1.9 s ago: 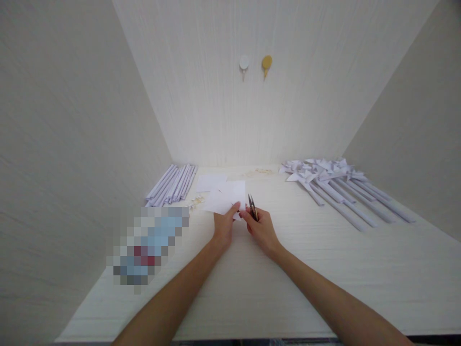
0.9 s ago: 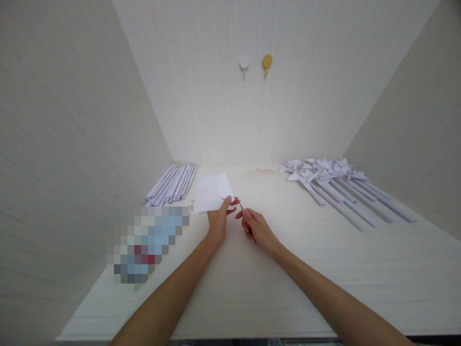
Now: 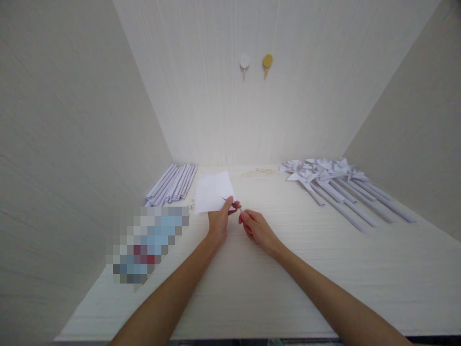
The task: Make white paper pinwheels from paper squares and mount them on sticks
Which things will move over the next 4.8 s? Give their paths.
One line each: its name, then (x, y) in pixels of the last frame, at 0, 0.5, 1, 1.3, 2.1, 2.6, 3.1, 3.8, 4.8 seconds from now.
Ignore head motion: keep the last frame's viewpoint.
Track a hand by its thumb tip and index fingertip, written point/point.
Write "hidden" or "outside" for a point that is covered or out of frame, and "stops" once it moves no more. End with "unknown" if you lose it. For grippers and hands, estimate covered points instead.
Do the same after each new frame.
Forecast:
white paper square with diagonal slits: (215, 192) (215, 193) (214, 192) (212, 191) (238, 191) (245, 196) (234, 187) (232, 190) (227, 193)
small thread snips: (246, 219) (245, 219) (245, 219) (247, 210) (264, 201) (281, 200) (256, 206) stops
left hand: (233, 197)/(232, 199) (233, 198)/(232, 200) (233, 198)/(231, 199) (233, 196)/(230, 194) (229, 196)/(227, 197) (250, 211)/(248, 202) (241, 200)/(238, 200) (244, 204)/(238, 204) (240, 201)/(236, 205)
right hand: (240, 212)/(241, 223) (240, 212)/(241, 224) (240, 213)/(241, 224) (238, 212)/(240, 218) (248, 207)/(255, 209) (264, 198)/(269, 204) (242, 210)/(246, 213) (244, 209)/(250, 216) (246, 208)/(250, 215)

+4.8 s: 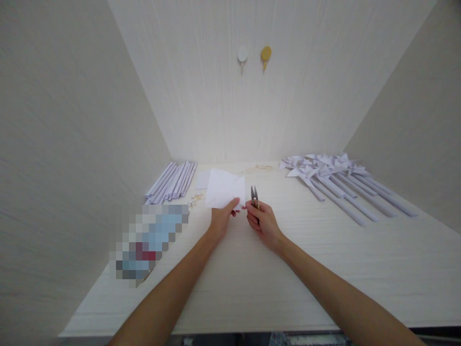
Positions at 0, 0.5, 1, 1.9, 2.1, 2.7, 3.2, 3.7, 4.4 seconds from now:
white paper square with diagonal slits: (226, 189) (228, 190) (229, 189) (216, 190) stops
small thread snips: (255, 200) (257, 199) (257, 199) (246, 215) stops
left hand: (240, 198)/(236, 201) (241, 199)/(236, 200) (242, 200)/(237, 201) (230, 194)/(231, 195) stops
right hand: (245, 204)/(249, 211) (243, 203)/(247, 210) (243, 204)/(247, 209) (240, 206)/(236, 215) (239, 209)/(235, 216) (241, 205)/(236, 216) (240, 207)/(239, 220) (240, 207)/(244, 221) (239, 207)/(245, 222)

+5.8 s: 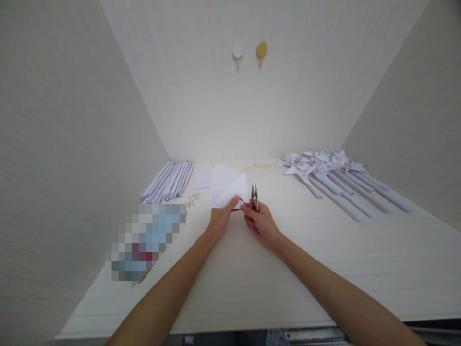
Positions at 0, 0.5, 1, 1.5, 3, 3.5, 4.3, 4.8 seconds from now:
white paper square with diagonal slits: (229, 186) (235, 186) (234, 191) (224, 186) (232, 192) (212, 187) stops
small thread snips: (254, 198) (265, 195) (266, 193) (250, 203) (255, 198) (241, 215) stops
left hand: (237, 196)/(235, 193) (231, 193)/(231, 193) (240, 198)/(234, 187) (234, 194)/(229, 191) (243, 199)/(240, 199) (226, 191)/(227, 192) stops
right hand: (240, 205)/(247, 209) (250, 198)/(255, 202) (250, 196)/(254, 201) (234, 212)/(238, 212) (245, 199)/(248, 210) (236, 207)/(234, 217) (237, 207)/(237, 218) (236, 207)/(240, 218)

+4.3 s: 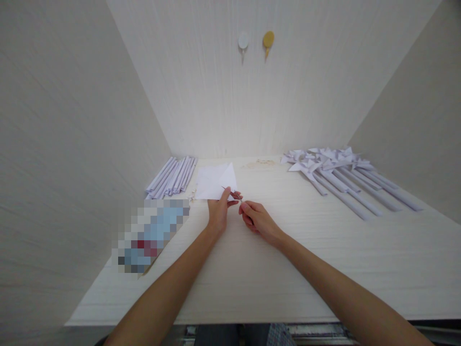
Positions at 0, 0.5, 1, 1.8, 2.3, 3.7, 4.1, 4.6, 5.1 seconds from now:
white paper square with diagonal slits: (217, 182) (217, 182) (215, 182) (237, 181) (242, 188) (227, 182) (229, 183) (231, 182) (218, 183)
small thread snips: (246, 211) (246, 212) (247, 205) (264, 191) (280, 189) (257, 197) (259, 194) (258, 194) (249, 204)
left hand: (231, 188)/(233, 191) (231, 188)/(234, 192) (230, 187)/(229, 186) (229, 186)/(228, 187) (248, 198)/(245, 195) (240, 191)/(234, 193) (242, 193)/(237, 194) (243, 193)/(239, 194) (233, 188)/(232, 188)
right hand: (240, 203)/(241, 214) (240, 203)/(244, 214) (241, 201)/(243, 209) (248, 198)/(254, 200) (263, 187)/(270, 194) (242, 202)/(244, 204) (244, 199)/(248, 204) (244, 200)/(249, 204) (244, 198)/(240, 207)

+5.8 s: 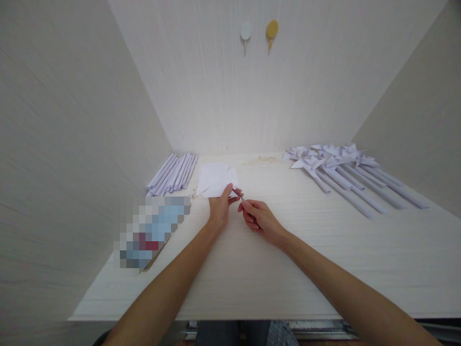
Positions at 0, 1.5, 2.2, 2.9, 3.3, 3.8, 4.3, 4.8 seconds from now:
small thread snips: (246, 207) (246, 207) (255, 169) (239, 159) (240, 160) stops
right hand: (240, 201)/(241, 212) (240, 202)/(240, 212) (255, 173)/(256, 176) (240, 160)/(241, 161) (241, 162)/(241, 163) (240, 162)/(240, 163) (239, 162)/(240, 162) (247, 169)/(248, 176)

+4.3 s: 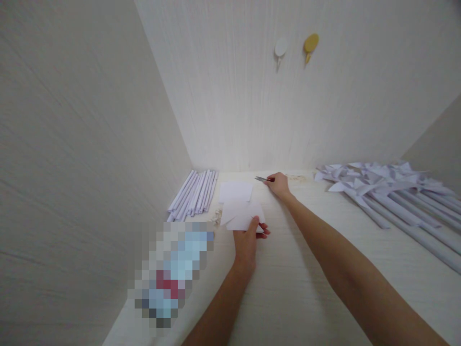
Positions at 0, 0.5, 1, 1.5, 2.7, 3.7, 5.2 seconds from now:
white paper square with diagonal slits: (243, 213) (249, 212) (276, 223) (284, 228) (277, 226) (282, 226) (284, 222)
left hand: (259, 215)/(258, 217) (268, 220)/(265, 221) (293, 242)/(292, 251) (303, 252)/(301, 263) (295, 243)/(290, 246) (302, 248)/(294, 255) (298, 244)/(291, 241)
right hand: (264, 181)/(264, 181) (282, 197)/(281, 204) (298, 243)/(294, 257) (309, 258)/(305, 270) (300, 258)/(300, 268) (299, 258)/(296, 273) (296, 254)/(296, 267)

